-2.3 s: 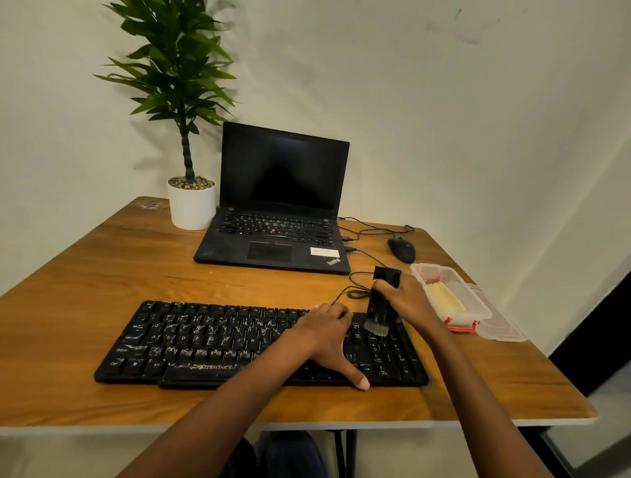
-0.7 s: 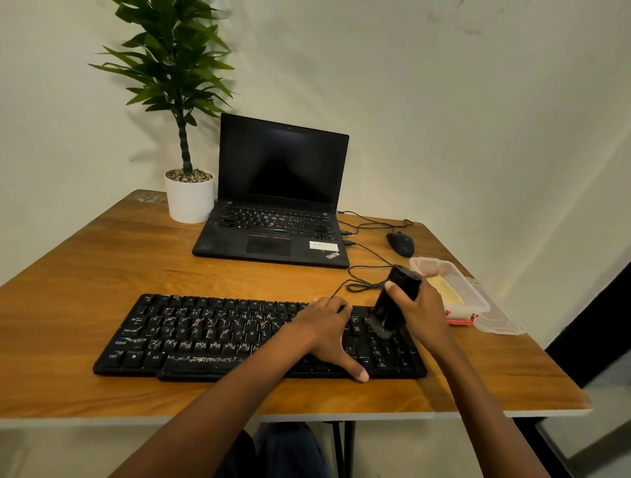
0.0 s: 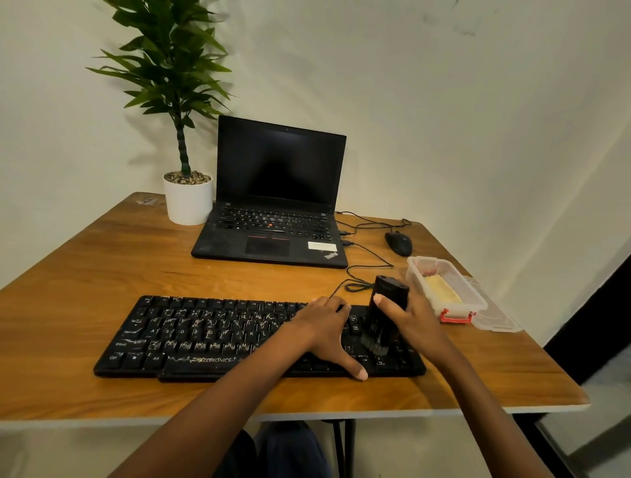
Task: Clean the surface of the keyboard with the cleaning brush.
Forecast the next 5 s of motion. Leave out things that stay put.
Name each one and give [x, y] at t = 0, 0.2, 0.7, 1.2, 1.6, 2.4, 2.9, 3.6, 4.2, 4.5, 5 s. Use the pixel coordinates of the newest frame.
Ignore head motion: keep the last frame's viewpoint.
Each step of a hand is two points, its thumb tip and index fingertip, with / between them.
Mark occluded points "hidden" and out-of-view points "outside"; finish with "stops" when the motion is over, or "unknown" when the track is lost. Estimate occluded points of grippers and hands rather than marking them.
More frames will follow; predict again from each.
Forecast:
black cleaning brush: [384, 313] [387, 300] [377, 297] [401, 337] [403, 338] [400, 336] [408, 308] [430, 310] [434, 319] [441, 311] [385, 295]
left hand: [364, 371]/[353, 299] [364, 371]/[354, 298] [364, 371]/[353, 300] [364, 371]/[354, 299] [364, 372]/[354, 299] [365, 371]/[353, 299] [364, 371]/[354, 297] [363, 372]/[354, 300] [335, 370]/[328, 291] stops
right hand: [373, 294]/[378, 285] [371, 292]/[382, 273] [366, 286]/[374, 277] [391, 313]/[397, 311] [392, 314]/[397, 310] [385, 313]/[392, 308] [396, 293]/[401, 287] [423, 297]/[428, 292] [434, 300]/[441, 289] [431, 296]/[439, 287] [374, 281]/[381, 272]

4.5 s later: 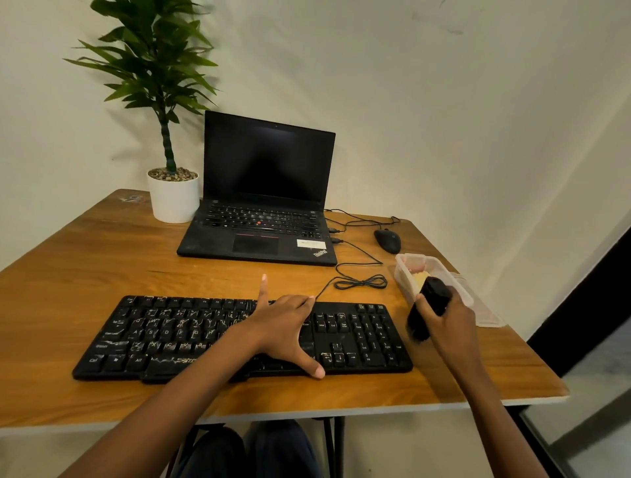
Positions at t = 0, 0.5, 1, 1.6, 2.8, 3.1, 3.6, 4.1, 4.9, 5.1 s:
black cleaning brush: [428, 307] [373, 292] [356, 272] [356, 292] [353, 286] [356, 289] [347, 286] [346, 289] [336, 297] [341, 283]
right hand: [418, 293]/[426, 284] [362, 278]/[369, 269] [347, 254]/[352, 253] [342, 268]/[346, 268] [338, 278]/[352, 264] [339, 278]/[354, 266] [333, 275]/[345, 263] [332, 276]/[342, 267] [324, 277]/[332, 271] [328, 268]/[337, 260]

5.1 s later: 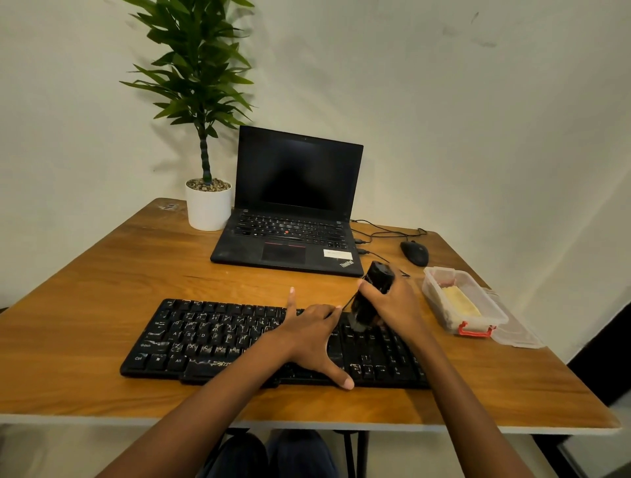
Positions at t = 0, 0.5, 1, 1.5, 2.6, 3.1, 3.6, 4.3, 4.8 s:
black cleaning brush: [371, 295] [374, 294] [376, 288] [394, 314] [405, 347] [395, 330] [396, 341] [396, 326] [398, 337]
right hand: [358, 279]/[366, 272] [361, 285]/[370, 275] [360, 284]/[368, 269] [378, 294]/[385, 282] [385, 319]/[390, 314] [377, 307]/[386, 302] [379, 316]/[389, 311] [382, 310]/[389, 302] [385, 322]/[394, 313]

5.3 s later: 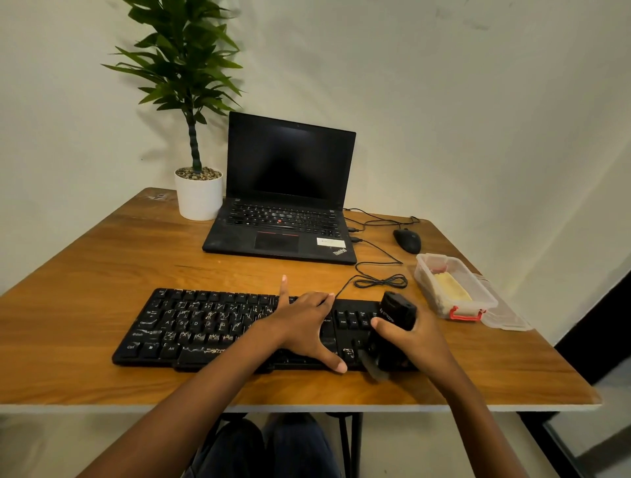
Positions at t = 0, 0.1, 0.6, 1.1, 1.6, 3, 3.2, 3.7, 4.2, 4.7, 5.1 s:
black cleaning brush: [388, 332] [382, 330] [374, 319] [365, 320] [359, 302] [359, 323] [355, 301] [351, 284] [340, 290] [334, 292] [338, 288]
left hand: [345, 363]/[336, 287] [345, 364]/[336, 287] [344, 365]/[335, 288] [345, 364]/[336, 287] [345, 363]/[337, 289] [336, 363]/[329, 285] [334, 363]/[329, 283] [320, 361]/[321, 274] [322, 360]/[318, 269] [322, 359]/[310, 269] [321, 360]/[310, 270]
right hand: [369, 315]/[378, 305] [362, 316]/[374, 304] [353, 310]/[367, 299] [346, 309]/[357, 295] [336, 299]/[348, 284] [337, 309]/[349, 297] [336, 288]/[351, 280] [332, 273]/[347, 263] [323, 278]/[334, 271] [314, 282]/[323, 273] [325, 292]/[323, 272]

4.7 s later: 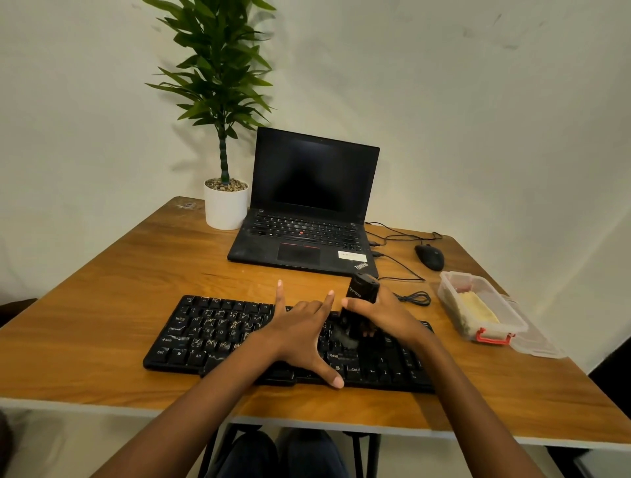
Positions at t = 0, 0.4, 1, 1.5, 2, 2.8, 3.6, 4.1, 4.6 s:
black cleaning brush: [358, 307] [362, 304] [355, 301] [359, 295] [353, 284] [356, 296] [368, 317] stops
right hand: [339, 297]/[347, 288] [349, 307]/[347, 286] [354, 314]/[341, 295] [350, 300]/[348, 283] [338, 286]/[345, 273] [348, 297]/[350, 282] [356, 315]/[357, 300] [352, 323]/[352, 311] [353, 326]/[351, 310]

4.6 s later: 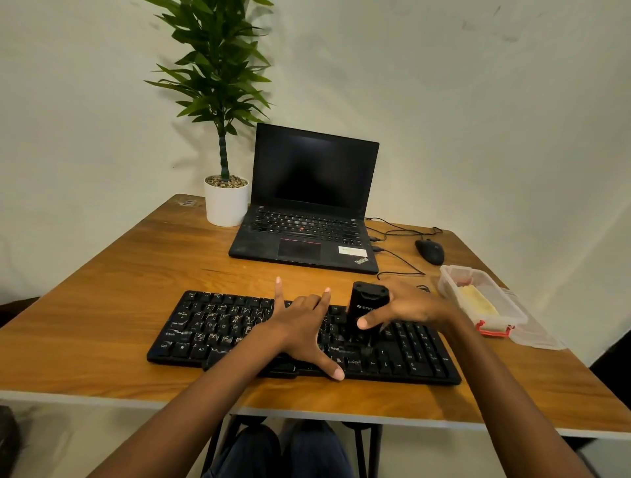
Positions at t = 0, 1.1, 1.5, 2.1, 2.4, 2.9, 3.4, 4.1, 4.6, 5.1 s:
black cleaning brush: [366, 313] [376, 301] [381, 322] [381, 318] [382, 337] [379, 332] [368, 321] [360, 313] [341, 321] [345, 322]
right hand: [353, 319]/[351, 304] [361, 292]/[374, 286] [362, 314]/[370, 305] [360, 317]/[371, 311] [366, 326]/[373, 321] [357, 328]/[369, 324] [348, 326]/[361, 323] [343, 319]/[353, 310] [334, 331]/[331, 316] [340, 333]/[335, 317]

